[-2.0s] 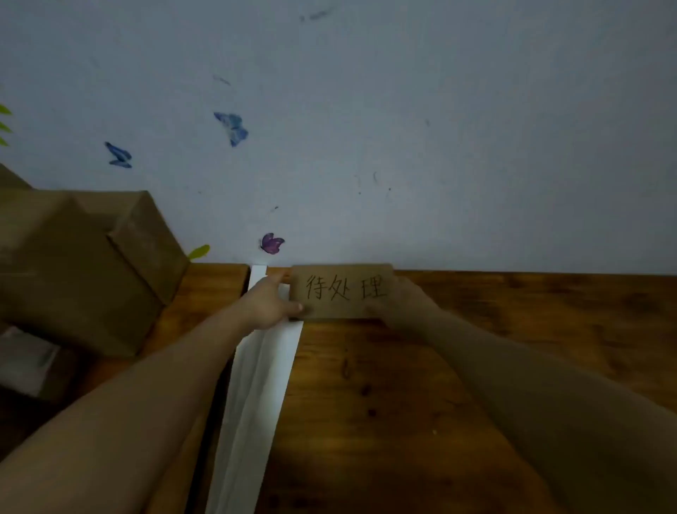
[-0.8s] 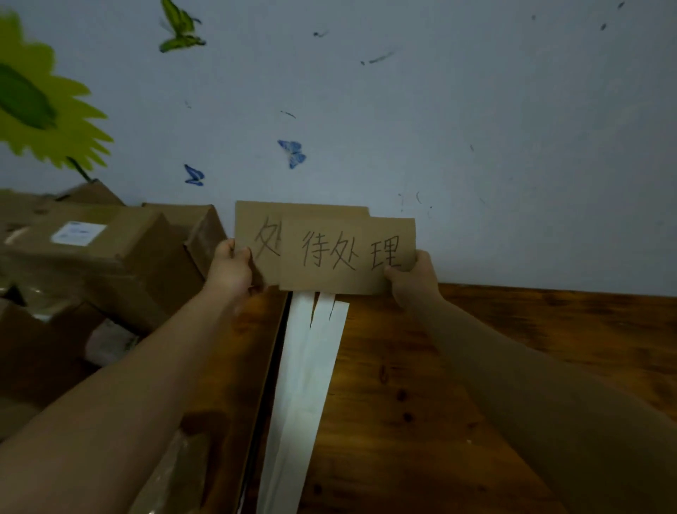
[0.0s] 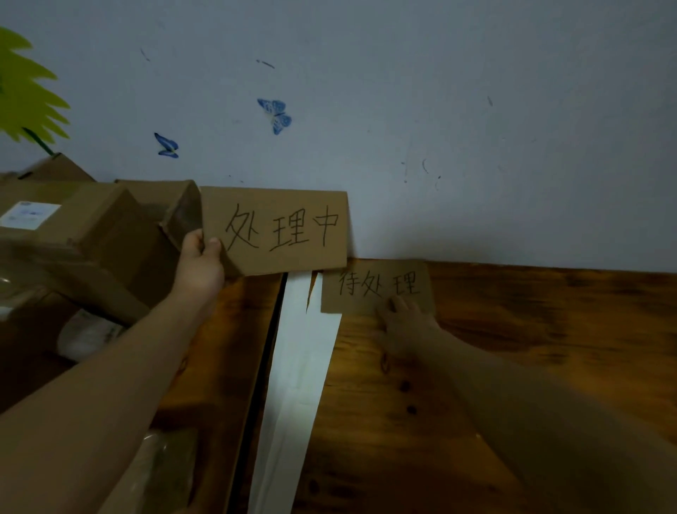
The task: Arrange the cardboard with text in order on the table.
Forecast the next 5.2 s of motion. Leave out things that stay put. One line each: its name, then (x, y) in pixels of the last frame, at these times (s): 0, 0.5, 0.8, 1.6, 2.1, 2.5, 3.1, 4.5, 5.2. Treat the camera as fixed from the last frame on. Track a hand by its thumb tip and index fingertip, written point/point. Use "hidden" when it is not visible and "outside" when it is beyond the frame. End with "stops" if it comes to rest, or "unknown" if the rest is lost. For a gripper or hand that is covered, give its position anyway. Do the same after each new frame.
cardboard sign reading 处理中: (275, 230) (343, 235) (419, 237) (539, 308) (527, 289) stops
cardboard sign reading 已完成: hidden hidden (328, 216) (435, 235) (452, 253) (563, 244) outside outside outside
cardboard sign reading 异常: hidden hidden hidden hidden hidden (454, 226) (596, 215) outside outside
left hand: (212, 237)/(219, 227) (271, 242)/(279, 234) (323, 236)/(333, 228) (403, 252)/(401, 239) (415, 265)/(423, 256) (491, 246)/(507, 237) (629, 241)/(627, 226) outside outside
right hand: (371, 330)/(378, 301) (394, 248)/(403, 237) (486, 255)/(501, 243) (571, 341)/(568, 308) (552, 275)/(534, 278) outside/(667, 248) outside outside outside

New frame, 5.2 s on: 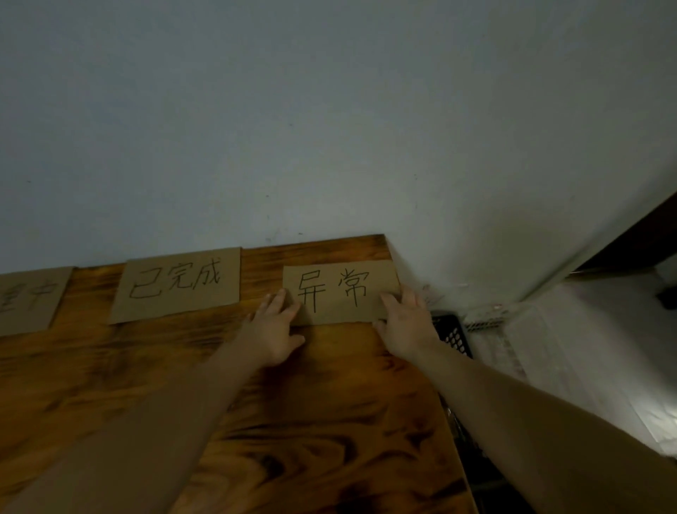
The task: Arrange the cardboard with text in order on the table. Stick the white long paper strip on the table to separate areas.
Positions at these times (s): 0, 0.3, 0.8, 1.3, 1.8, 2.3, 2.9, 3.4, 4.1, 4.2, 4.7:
cardboard sign reading 异常: (341, 291) (337, 266) (356, 251) stops
left hand: (306, 331)/(299, 294) (320, 307)/(308, 275) (131, 303)/(109, 270) outside unknown
right hand: (371, 317)/(380, 293) (353, 300)/(371, 272) (227, 272)/(256, 236) outside outside outside outside outside unknown

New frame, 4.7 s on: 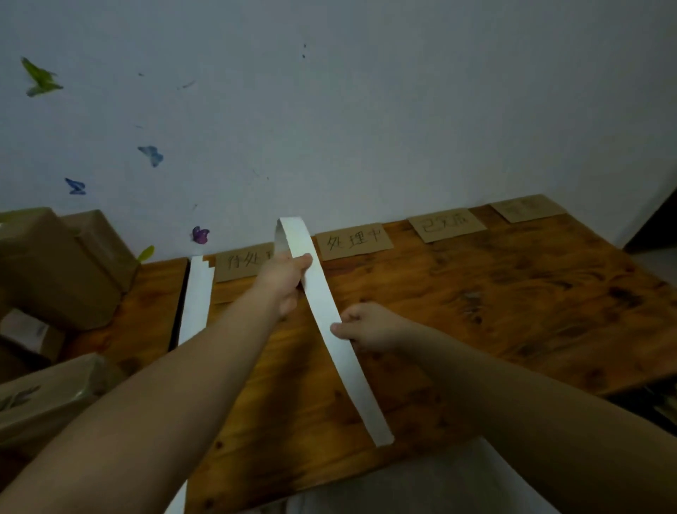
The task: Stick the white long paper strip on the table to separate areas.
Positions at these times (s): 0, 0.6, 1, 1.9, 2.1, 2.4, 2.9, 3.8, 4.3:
long white paper strip: (317, 291) (327, 301) (329, 329) stops
long white paper strip: hidden hidden hidden (183, 403) (179, 409) (199, 400) (203, 405) (411, 332) (444, 284)
left hand: (310, 257)/(308, 256) (315, 259)/(305, 244) (325, 310)/(323, 285) (181, 435)/(167, 407) (173, 458)/(171, 445) (169, 477)/(176, 463) (189, 432)/(189, 433) (388, 267)/(390, 266) (421, 223)/(418, 217)
right hand: (329, 327)/(339, 338) (334, 324)/(336, 315) (333, 344)/(329, 323) (219, 420)/(233, 389) (167, 495)/(203, 454) (191, 487)/(213, 444) (204, 463)/(210, 460) (420, 359)/(432, 372) (452, 299)/(448, 297)

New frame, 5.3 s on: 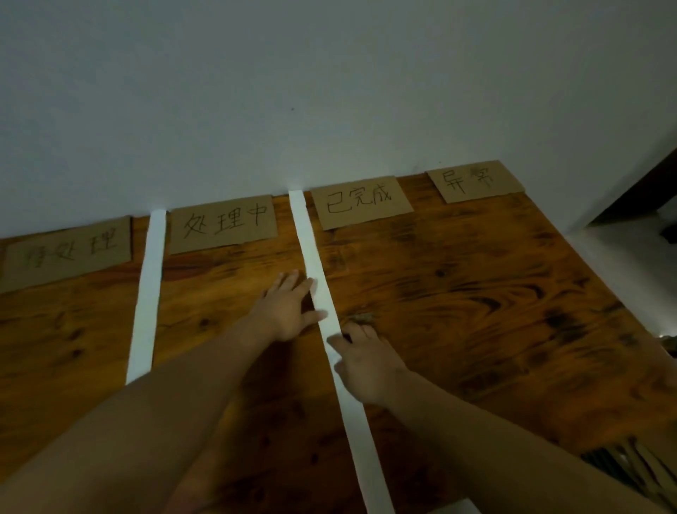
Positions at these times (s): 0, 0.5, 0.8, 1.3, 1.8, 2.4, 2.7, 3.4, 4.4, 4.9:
long white paper strip: (332, 339) (318, 319) stops
long white paper strip: hidden outside outside outside outside outside outside (460, 334) (504, 302) (498, 292)
left hand: (326, 309)/(311, 272) (6, 394)/outside outside outside outside outside outside (460, 227)/(458, 207) (485, 255)/(460, 229) (482, 282)/(468, 254)
right hand: (333, 359)/(326, 333) (116, 381)/(132, 336) outside outside outside outside outside (465, 397)/(468, 417) (518, 314)/(502, 299) (511, 333)/(490, 306)

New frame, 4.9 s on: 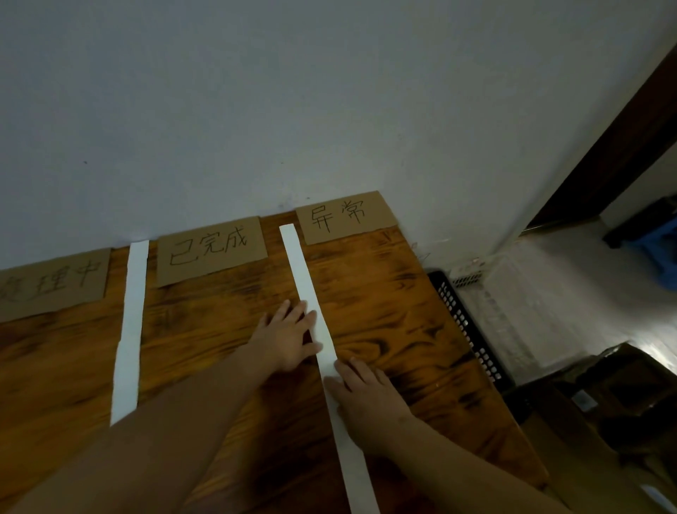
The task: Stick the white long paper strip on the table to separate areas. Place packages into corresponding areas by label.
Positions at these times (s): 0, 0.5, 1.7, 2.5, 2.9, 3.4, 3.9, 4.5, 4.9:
left hand: (321, 339)/(316, 305) (270, 321)/(252, 287) unknown
right hand: (338, 403)/(322, 369) (321, 359)/(308, 326) unknown

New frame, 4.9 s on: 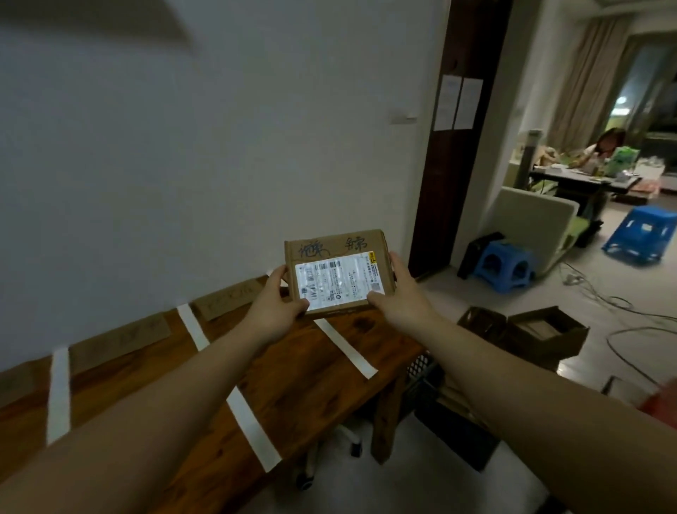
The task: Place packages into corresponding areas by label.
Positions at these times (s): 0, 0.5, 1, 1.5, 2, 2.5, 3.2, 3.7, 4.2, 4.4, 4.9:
small cardboard box with handwriting and shipping label: (338, 272) (329, 261) (334, 277) stops
left hand: (305, 299)/(288, 259) (314, 277)/(301, 256) (331, 286)/(320, 279) (292, 276)/(270, 272) outside unknown
right hand: (364, 290)/(372, 255) (346, 266)/(347, 251) (351, 277)/(343, 268) (317, 258)/(313, 248) (94, 349)/(85, 325) outside unknown

